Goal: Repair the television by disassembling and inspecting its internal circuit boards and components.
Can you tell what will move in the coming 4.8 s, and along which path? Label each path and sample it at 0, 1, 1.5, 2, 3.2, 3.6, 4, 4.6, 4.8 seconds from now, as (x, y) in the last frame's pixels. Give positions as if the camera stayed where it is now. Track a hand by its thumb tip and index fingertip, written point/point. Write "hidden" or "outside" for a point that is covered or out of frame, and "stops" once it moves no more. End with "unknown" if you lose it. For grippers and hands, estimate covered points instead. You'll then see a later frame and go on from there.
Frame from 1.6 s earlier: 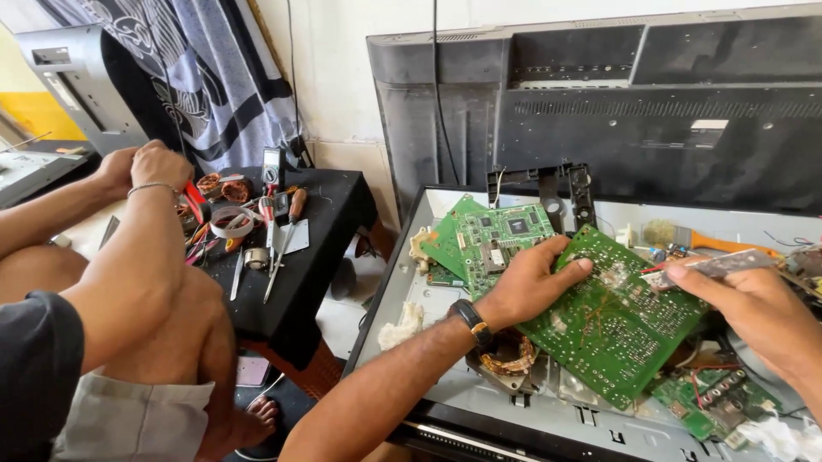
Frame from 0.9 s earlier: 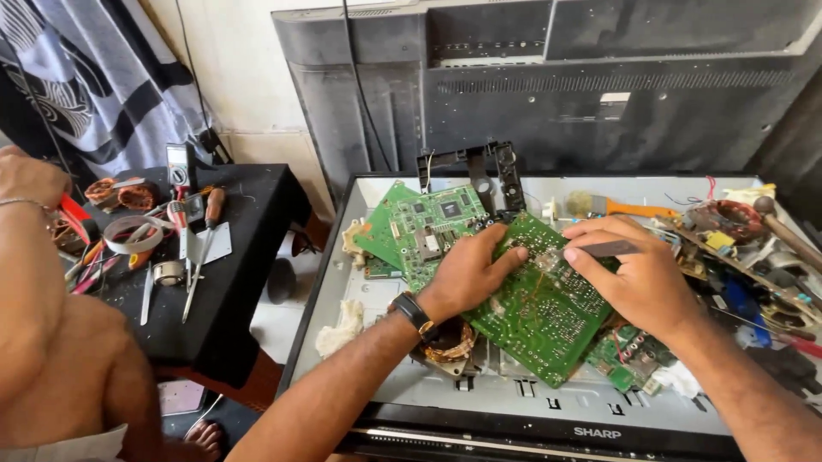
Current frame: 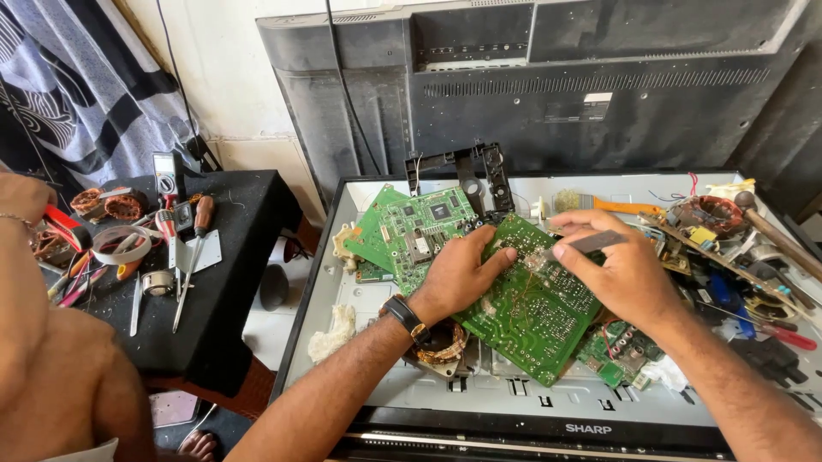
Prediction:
circuit board with one dark green side and one orange side: (528, 300) (529, 301) (546, 302) (552, 301) (525, 298) (478, 205) (548, 225) (553, 236) (553, 236)
green main circuit board with chips and pale traces: (429, 235) (429, 235) (429, 235) (429, 235) (429, 235) (429, 235) (429, 235) (443, 246) (445, 242)
flat metal scraper blade: (588, 243) (588, 249) (597, 247) (599, 249) (615, 233) (669, 217) (674, 214) (659, 214) (656, 215)
left hand: (514, 250)/(490, 259) (513, 252)/(494, 257) (517, 257)/(495, 258) (521, 255)/(495, 260) (503, 244)/(490, 229) (460, 201)/(447, 201) (513, 276)/(509, 235) (429, 210)/(406, 201) (415, 208)/(401, 185)
right hand: (558, 251)/(552, 226) (555, 259)/(552, 266) (570, 260)/(565, 265) (569, 263)/(568, 270) (576, 236)/(565, 228) (634, 207)/(615, 202) (648, 201)/(634, 208) (633, 207)/(619, 202) (632, 205)/(619, 201)

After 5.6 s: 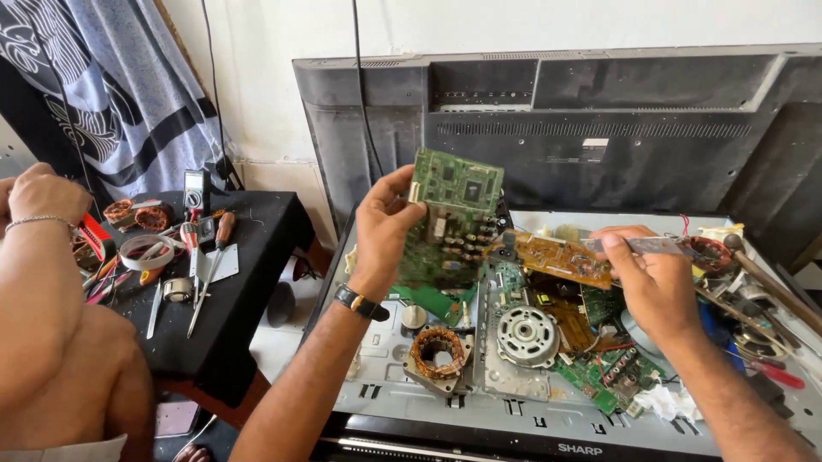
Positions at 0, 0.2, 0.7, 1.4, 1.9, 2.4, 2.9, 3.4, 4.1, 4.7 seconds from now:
green main circuit board with chips and pale traces: (448, 221) (432, 205) (498, 284) (493, 290) (491, 289) (491, 303) stops
flat metal scraper blade: (636, 245) (625, 250) (666, 238) (610, 255) (593, 263) (576, 283) (570, 287) (571, 284) (569, 290) (569, 292)
left hand: (422, 207)/(414, 170) (410, 195)/(403, 162) (528, 335)/(545, 263) (483, 257)/(471, 236) (470, 241)/(469, 233) (475, 255)/(470, 245) (483, 262)/(470, 253) stops
right hand: (610, 238)/(593, 241) (603, 243)/(590, 244) (642, 228)/(619, 225) (591, 252)/(576, 267) (577, 262)/(577, 294) (566, 295)/(581, 324) (556, 299)/(580, 335) (560, 299)/(567, 323) (559, 302)/(563, 321) (561, 308)/(554, 315)

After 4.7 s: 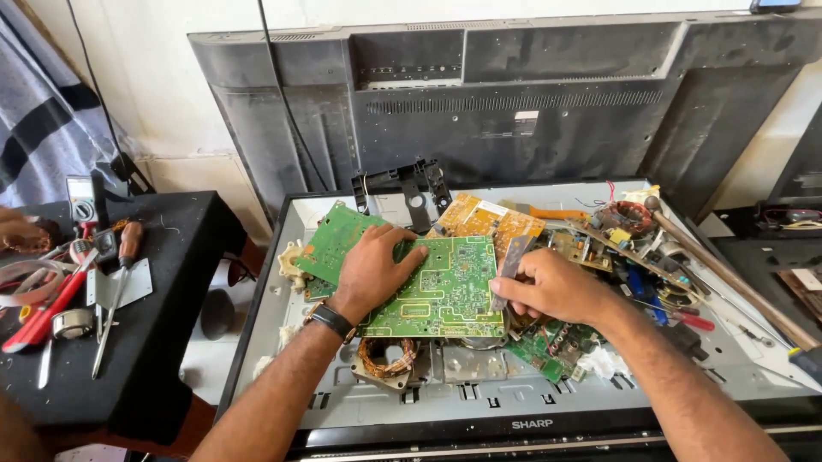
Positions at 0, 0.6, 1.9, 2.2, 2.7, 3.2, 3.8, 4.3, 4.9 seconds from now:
flat metal scraper blade: (509, 269) (509, 270) (507, 271) (508, 271) (514, 268) (527, 247) (529, 254) stops
right hand: (502, 286)/(496, 294) (501, 288)/(498, 296) (497, 288)/(503, 308) (499, 290)/(501, 305) (498, 283)/(506, 304) (511, 259)/(503, 269) (506, 263)/(502, 270) (503, 268)/(500, 274) (502, 271)/(499, 277)

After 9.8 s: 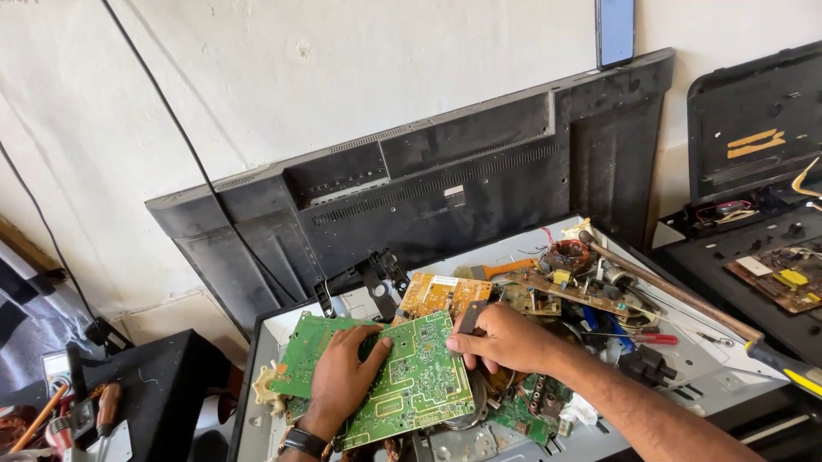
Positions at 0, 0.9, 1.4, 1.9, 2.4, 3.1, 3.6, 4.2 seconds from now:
right hand: (447, 343)/(459, 360) (453, 337)/(467, 361) (455, 334)/(471, 362) (458, 341)/(468, 361) (458, 342)/(470, 362) (452, 340)/(470, 366) (458, 346)/(470, 365) (449, 348)/(473, 374)

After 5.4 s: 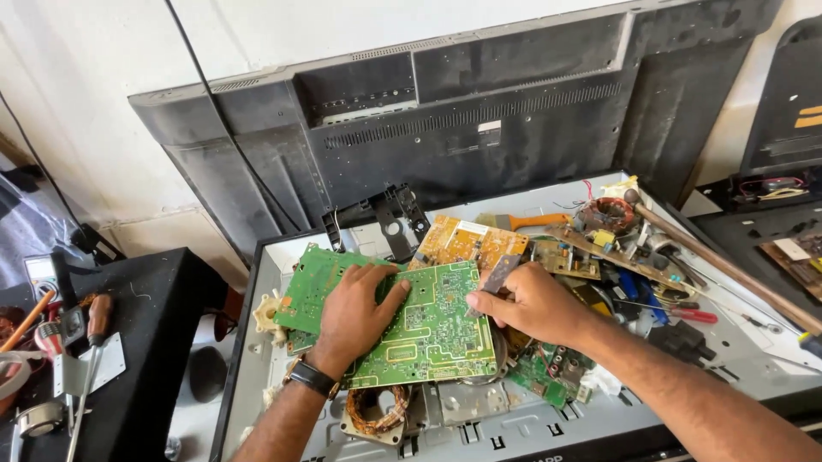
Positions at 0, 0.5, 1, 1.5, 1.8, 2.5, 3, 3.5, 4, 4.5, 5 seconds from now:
right hand: (472, 295)/(491, 321) (472, 285)/(482, 306) (470, 300)/(482, 312) (471, 293)/(477, 307) (473, 294)/(477, 313) (484, 296)/(493, 321) (479, 290)/(501, 327) (481, 293)/(496, 313) (481, 294)/(496, 315) (481, 290)/(501, 310) (484, 295)/(493, 320)

